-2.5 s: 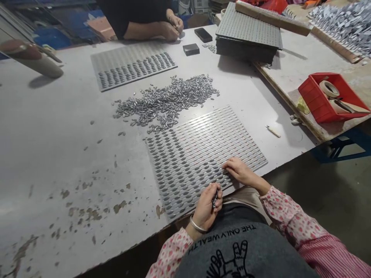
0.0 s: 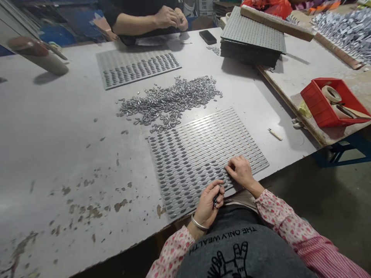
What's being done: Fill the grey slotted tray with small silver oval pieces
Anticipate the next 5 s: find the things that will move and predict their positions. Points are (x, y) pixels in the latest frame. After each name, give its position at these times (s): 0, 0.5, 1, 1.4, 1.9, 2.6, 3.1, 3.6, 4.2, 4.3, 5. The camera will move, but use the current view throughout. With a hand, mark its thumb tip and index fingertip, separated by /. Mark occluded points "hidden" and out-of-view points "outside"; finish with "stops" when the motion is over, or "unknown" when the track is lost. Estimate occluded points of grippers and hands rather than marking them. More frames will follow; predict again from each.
handful of silver oval pieces: (216, 198) (215, 195) (217, 200) (213, 192) (213, 192) (213, 191) (212, 193) (213, 195) stops
left hand: (221, 187)/(222, 183) (218, 184)/(220, 181) (221, 187)/(221, 186) (219, 184)/(218, 182) (215, 180)/(218, 177) (212, 180)/(215, 173) (213, 183)/(215, 179) (215, 184)/(216, 180) (216, 186)/(217, 182) stops
right hand: (227, 166)/(230, 169) (226, 168)/(224, 171) (222, 165)/(223, 166) (222, 169)/(223, 170) (224, 166)/(223, 165) (218, 181)/(214, 178) (225, 158)/(223, 157) (221, 157)/(222, 159) stops

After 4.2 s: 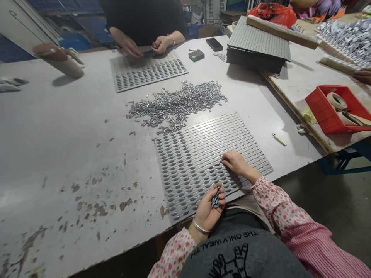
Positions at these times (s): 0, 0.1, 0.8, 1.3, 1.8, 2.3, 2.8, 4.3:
handful of silver oval pieces: (216, 199) (216, 199) (216, 200) (218, 199) (216, 199) (221, 197) (219, 206) (219, 203)
left hand: (218, 189)/(219, 185) (218, 189)/(220, 185) (217, 189)/(221, 185) (217, 188)/(221, 184) (219, 186)/(219, 184) (231, 196)/(227, 194) (221, 194)/(226, 191) (224, 192)/(223, 192)
right hand: (223, 161)/(223, 161) (223, 161)/(223, 161) (223, 163)/(224, 163) (222, 160)/(222, 161) (219, 163)/(221, 164) (232, 196)/(230, 192) (238, 182)/(238, 182) (260, 145)/(258, 147)

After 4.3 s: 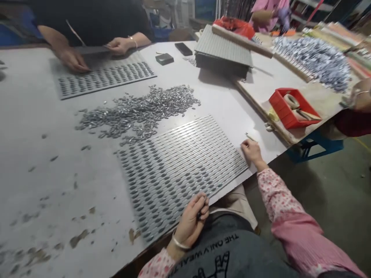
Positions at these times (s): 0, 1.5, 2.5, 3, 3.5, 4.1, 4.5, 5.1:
handful of silver oval pieces: (200, 212) (199, 210) (208, 213) (207, 213) (205, 202) (209, 211) stops
left hand: (204, 199)/(204, 198) (201, 196)/(203, 193) (213, 199)/(213, 198) (214, 199)/(214, 201) (214, 198)/(212, 196) (214, 197)/(214, 196) (211, 195)/(211, 197) (210, 196)/(212, 195)
right hand: (237, 145)/(236, 147) (195, 170)/(197, 172) (228, 182)/(226, 181) (223, 182)/(224, 184) (217, 197)/(217, 196) (217, 182)/(220, 182) (218, 186)/(216, 186) (214, 179)/(216, 180)

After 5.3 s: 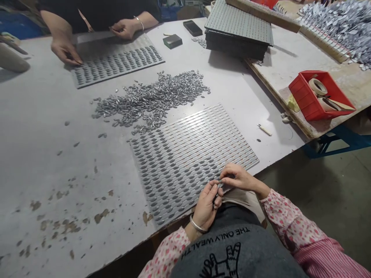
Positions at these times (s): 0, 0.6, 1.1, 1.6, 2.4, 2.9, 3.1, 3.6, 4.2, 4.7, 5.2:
handful of silver oval pieces: (215, 200) (215, 198) (214, 198) (213, 198) (211, 194) (211, 195) (212, 196) (211, 196) (209, 185) (210, 188) (209, 182)
left hand: (218, 185)/(218, 184) (219, 187)/(219, 183) (219, 185)/(218, 182) (216, 183)/(217, 179) (213, 183)/(213, 182) (214, 184)/(216, 179) (215, 184)/(216, 181) (215, 181)/(213, 181) (209, 176)/(210, 172) (212, 179)/(214, 175) (210, 176)/(210, 169)
right hand: (222, 179)/(222, 178) (224, 165)/(222, 167) (222, 166)/(223, 167) (222, 164)/(222, 164) (216, 184)/(216, 183) (223, 160)/(223, 161) (222, 160)/(222, 160) (217, 164)/(218, 165) (216, 164)/(217, 166) (219, 156)/(220, 157) (213, 171)/(211, 172)

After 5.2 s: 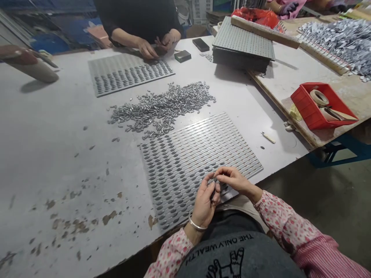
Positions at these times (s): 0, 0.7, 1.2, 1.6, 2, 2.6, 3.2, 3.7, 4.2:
handful of silver oval pieces: (213, 188) (212, 196) (214, 193) (213, 196) (214, 197) (217, 193) (216, 197) stops
left hand: (214, 182)/(214, 175) (215, 184)/(215, 181) (216, 181)/(218, 177) (217, 185)/(220, 181) (219, 185)/(217, 183) (220, 181)/(219, 180) (219, 185)/(220, 182) (219, 182)/(218, 180) (219, 183)/(221, 183)
right hand: (217, 177)/(215, 178) (219, 159)/(220, 160) (225, 163)/(222, 164) (225, 156)/(225, 157) (224, 156)/(224, 157) (224, 178)/(221, 177) (225, 160)/(227, 160) (225, 174)/(225, 171) (233, 161)/(230, 159)

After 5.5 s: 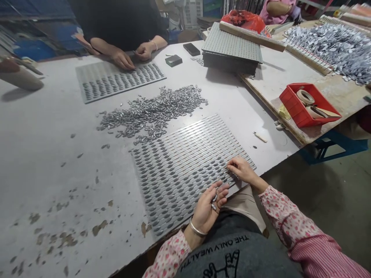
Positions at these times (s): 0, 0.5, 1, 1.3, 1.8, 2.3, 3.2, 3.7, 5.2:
handful of silver oval pieces: (214, 201) (215, 201) (214, 201) (215, 204) (216, 198) (214, 209) (216, 209) (218, 205) (221, 209)
left hand: (217, 188)/(220, 182) (219, 188)/(219, 185) (219, 187)/(217, 182) (218, 189)/(221, 183) (213, 185)/(220, 179) (219, 190)/(222, 185) (222, 193)/(221, 191) (221, 192)/(223, 188) (227, 196)/(226, 191)
right hand: (227, 166)/(228, 168) (226, 166)/(227, 167) (223, 182)/(222, 183) (229, 169)/(230, 171) (227, 172)/(228, 173) (231, 177)/(234, 177) (229, 172)/(231, 174) (230, 179)/(231, 180) (236, 186)/(234, 188)

